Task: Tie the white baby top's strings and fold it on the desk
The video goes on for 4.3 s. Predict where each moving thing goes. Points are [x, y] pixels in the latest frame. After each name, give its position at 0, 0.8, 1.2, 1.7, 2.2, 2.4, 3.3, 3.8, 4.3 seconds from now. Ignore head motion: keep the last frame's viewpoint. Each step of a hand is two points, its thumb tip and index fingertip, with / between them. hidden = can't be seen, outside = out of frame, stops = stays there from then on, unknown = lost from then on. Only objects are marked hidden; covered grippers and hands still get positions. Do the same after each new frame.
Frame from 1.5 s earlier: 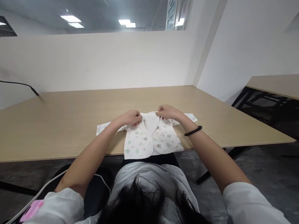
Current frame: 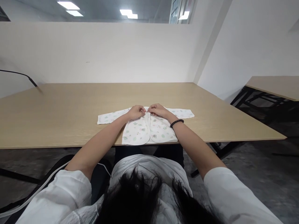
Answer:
left hand: [145, 115]/[146, 114] [144, 114]/[145, 112] [145, 113]/[144, 112] [146, 114]/[145, 115] [145, 114]/[145, 115] [146, 113]/[144, 114] [147, 120]/[146, 120] [147, 120]/[146, 120] [147, 117]/[146, 117]
right hand: [149, 112]/[148, 113] [148, 115]/[148, 114] [148, 114]/[149, 115] [149, 113]/[147, 113] [149, 113]/[146, 114] [149, 112]/[149, 114] [150, 118]/[151, 119] stops

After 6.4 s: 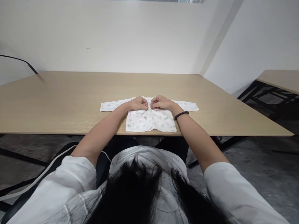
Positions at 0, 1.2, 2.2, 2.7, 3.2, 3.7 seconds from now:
left hand: [146, 110]/[146, 110] [148, 119]/[149, 118] [147, 118]/[149, 121] [147, 119]/[148, 123] [146, 119]/[146, 123] [148, 121]/[149, 120]
right hand: [153, 109]/[152, 109] [154, 118]/[154, 120] [152, 120]/[151, 120] [151, 120]/[151, 121] [152, 118]/[152, 120] [153, 121]/[150, 121]

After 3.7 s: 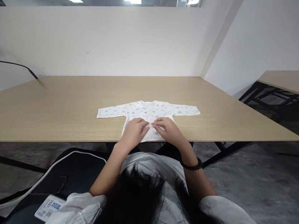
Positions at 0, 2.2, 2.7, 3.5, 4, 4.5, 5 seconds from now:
left hand: [149, 127]/[149, 126] [111, 115]/[109, 110] [99, 117]/[93, 119] [125, 99]/[117, 93] [147, 134]/[143, 121] [142, 131]/[136, 116] [134, 146]/[135, 126]
right hand: [154, 126]/[150, 126] [187, 113]/[185, 112] unknown

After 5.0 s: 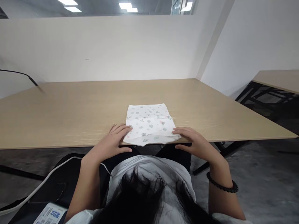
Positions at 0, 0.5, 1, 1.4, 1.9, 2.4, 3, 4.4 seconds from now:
white patterned baby top: [150, 124] [152, 132] [152, 116] [150, 119] stops
left hand: [134, 149]/[134, 129] [126, 140]/[132, 140] [131, 114]/[130, 115] [144, 129]/[141, 118] [143, 131]/[133, 121] [128, 123]/[128, 125] [124, 124]/[125, 123] [151, 128]/[140, 118]
right hand: [176, 145]/[172, 131] [182, 140]/[175, 140] [172, 112]/[173, 113] [169, 124]/[169, 116] [168, 128]/[166, 121] [173, 125]/[175, 126] [172, 125]/[172, 125] [161, 121]/[163, 114]

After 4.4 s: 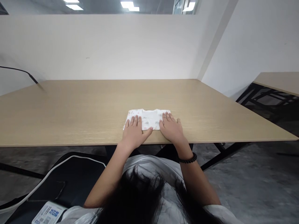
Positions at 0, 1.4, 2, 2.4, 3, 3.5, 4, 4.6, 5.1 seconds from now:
white patterned baby top: [150, 120] [149, 122] [149, 128] [152, 161] [152, 180] [152, 178] [158, 178] [157, 169] [154, 163]
left hand: [151, 128]/[140, 117] [127, 124]/[130, 121] [137, 143]/[142, 131] [123, 174]/[140, 173] [148, 175]/[155, 170] [153, 165]/[153, 166] [154, 186]/[158, 179] [155, 170]/[152, 170] [141, 161]/[146, 167]
right hand: [161, 121]/[163, 114] [152, 119]/[151, 117] [165, 142]/[161, 127] [187, 170]/[170, 166] [156, 174]/[153, 174] [157, 163]/[158, 164] [162, 172]/[159, 162] [163, 171]/[164, 171] [164, 164]/[159, 160]

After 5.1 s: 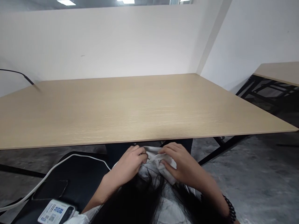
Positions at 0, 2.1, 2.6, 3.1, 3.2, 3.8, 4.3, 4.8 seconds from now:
white patterned baby top: [153, 159] [150, 165] [153, 193] [162, 174] [159, 150] [149, 125] [148, 120] [148, 120]
left hand: [140, 158]/[146, 163] [139, 157]/[137, 157] unknown
right hand: [163, 160]/[159, 157] [165, 157]/[166, 159] [230, 223]/outside [232, 157]/[235, 157] [211, 130]/[219, 132] [158, 123]/[159, 116] [143, 111]/[150, 111] [149, 113]/[151, 111]

